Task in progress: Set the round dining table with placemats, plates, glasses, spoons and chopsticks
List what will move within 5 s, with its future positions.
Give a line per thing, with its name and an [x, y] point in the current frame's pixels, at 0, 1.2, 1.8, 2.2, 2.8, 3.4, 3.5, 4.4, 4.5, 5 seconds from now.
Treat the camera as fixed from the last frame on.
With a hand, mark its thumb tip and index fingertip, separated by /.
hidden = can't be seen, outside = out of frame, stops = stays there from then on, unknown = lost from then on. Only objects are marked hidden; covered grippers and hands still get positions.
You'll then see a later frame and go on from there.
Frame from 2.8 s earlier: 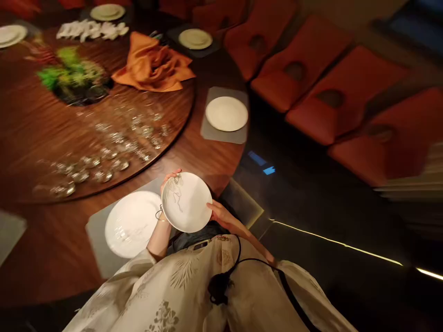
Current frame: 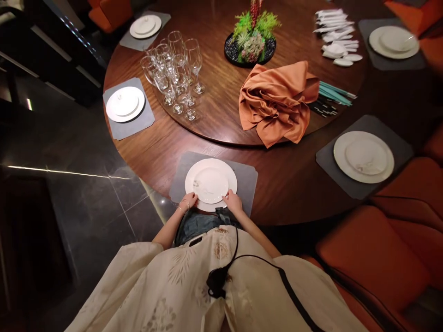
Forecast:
round wooden turntable: [253, 60] [243, 49] [260, 48] [272, 45] [282, 46] [270, 54] stops
white oval spoon rest: [343, 62] [343, 62] [343, 62] [343, 62] [320, 101] [351, 113] [345, 110] [306, 112] [308, 113] [303, 134]
bunch of white oval spoon rests: [336, 50] [336, 50] [336, 50] [336, 50] [336, 50] [336, 50] [336, 50] [300, 97] [296, 98] [291, 95]
left hand: [196, 197]/[197, 201] [205, 138]/[196, 126] [262, 155]/[261, 143] [247, 153]/[241, 141] [304, 124]/[306, 122] [292, 119]/[296, 116] [291, 116]/[293, 112] [284, 117]/[281, 118] [284, 121]/[281, 122] [274, 150]/[270, 152]
right hand: [223, 198]/[226, 197] [229, 151]/[229, 141] [320, 129]/[319, 124] [312, 104]/[327, 95] [305, 111]/[306, 105] [336, 119]/[332, 120] [328, 118]/[322, 121] [305, 96]/[320, 88] [297, 97]/[312, 86] [296, 97]/[298, 88]

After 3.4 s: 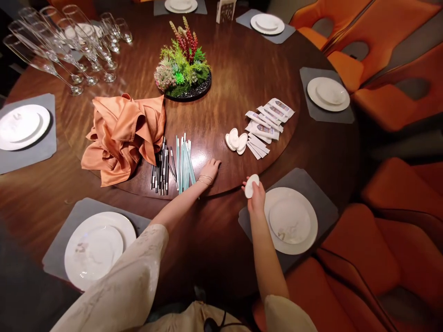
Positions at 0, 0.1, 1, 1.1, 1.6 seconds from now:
white oval spoon rest: [251, 185] [242, 183] [199, 181] [195, 186] [174, 222]
bunch of white oval spoon rests: [236, 141] [236, 141] [235, 137] [232, 136] [228, 130]
left hand: [219, 166]/[224, 163] [216, 165]/[218, 160] [198, 170]/[200, 169] [196, 175]/[198, 174] [178, 213]/[180, 210]
right hand: [253, 179]/[253, 177] [243, 178]/[242, 177] [231, 143]/[249, 135] [226, 142]/[243, 131] [229, 139]/[231, 130]

